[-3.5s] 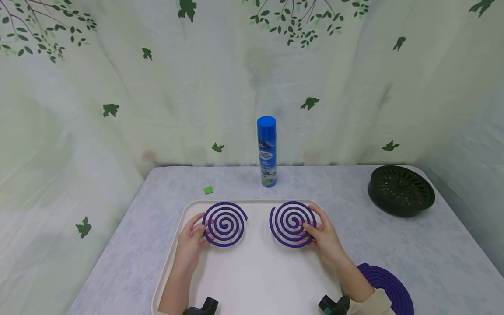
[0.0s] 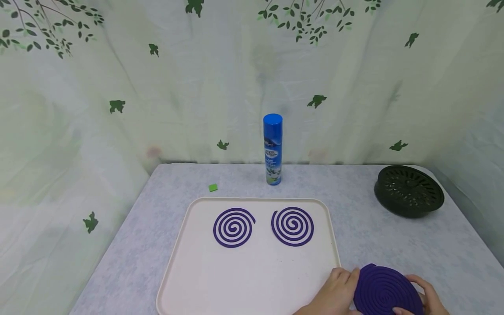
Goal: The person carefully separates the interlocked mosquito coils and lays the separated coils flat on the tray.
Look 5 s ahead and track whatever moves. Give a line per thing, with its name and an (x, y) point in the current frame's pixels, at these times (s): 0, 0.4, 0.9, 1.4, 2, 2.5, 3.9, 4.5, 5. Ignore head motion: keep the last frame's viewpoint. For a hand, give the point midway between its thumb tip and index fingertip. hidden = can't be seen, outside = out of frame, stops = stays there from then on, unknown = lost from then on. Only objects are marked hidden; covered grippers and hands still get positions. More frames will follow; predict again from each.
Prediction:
large purple mosquito coil: (387, 294) (385, 279) (339, 243) (312, 233) (303, 230) (300, 232) (296, 226) stops
left hand: (354, 291) (350, 274) (304, 229) (279, 219) (270, 216) stops
right hand: (394, 289) (390, 270) (348, 233) (329, 219) (320, 216) (317, 221) (309, 223) (307, 226) (305, 229)

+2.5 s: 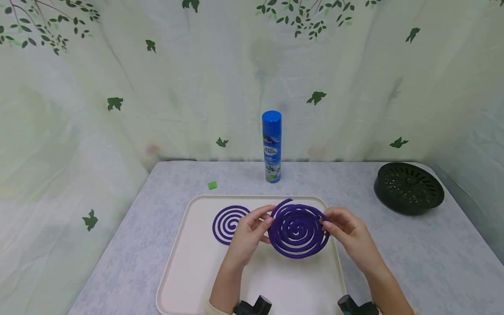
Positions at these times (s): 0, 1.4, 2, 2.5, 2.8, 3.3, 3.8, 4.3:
right hand: (316, 219) (308, 221) (306, 224) (304, 227) (304, 227) (308, 222) stops

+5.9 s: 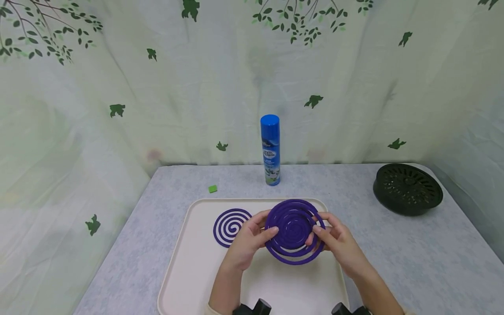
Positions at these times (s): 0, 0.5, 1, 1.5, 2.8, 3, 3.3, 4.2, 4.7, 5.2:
large purple mosquito coil: (294, 231) (295, 237) (293, 238) (292, 241) (292, 244) (291, 246) (291, 247) (292, 232) (300, 230) (300, 226)
right hand: (305, 224) (303, 230) (301, 229) (300, 231) (299, 231) (297, 234) (298, 234) (301, 230) (303, 221) (305, 216)

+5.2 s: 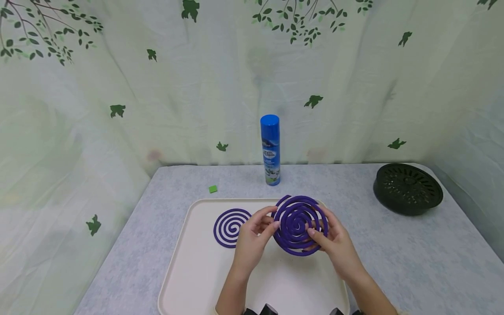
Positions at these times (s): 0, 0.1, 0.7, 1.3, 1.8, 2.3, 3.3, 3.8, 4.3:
large purple mosquito coil: (300, 226) (300, 226) (299, 226) (295, 231) (294, 232) (294, 232) (293, 235) (295, 255) (292, 257)
left hand: (272, 217) (272, 216) (271, 216) (267, 216) (267, 215) (268, 218) (267, 220) (269, 226) (271, 230)
right hand: (305, 215) (304, 216) (303, 220) (301, 222) (302, 225) (301, 224) (302, 224) (295, 233) (290, 239)

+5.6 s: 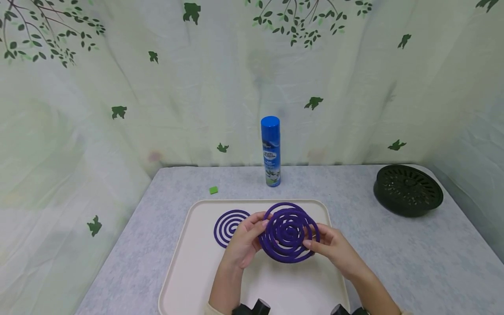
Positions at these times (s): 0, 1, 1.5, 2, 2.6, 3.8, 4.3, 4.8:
right hand: (296, 238) (293, 234) (294, 237) (289, 241) (290, 241) (300, 225) stops

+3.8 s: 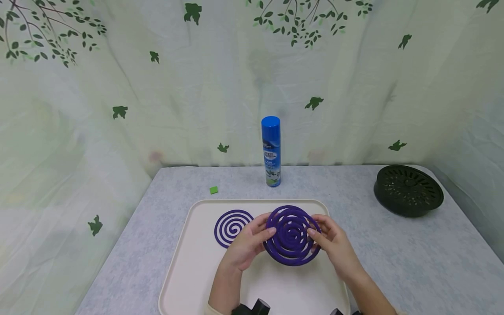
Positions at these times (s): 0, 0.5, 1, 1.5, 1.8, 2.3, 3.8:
left hand: (270, 222) (268, 221) (266, 218) (261, 216) (260, 222) (261, 222) unknown

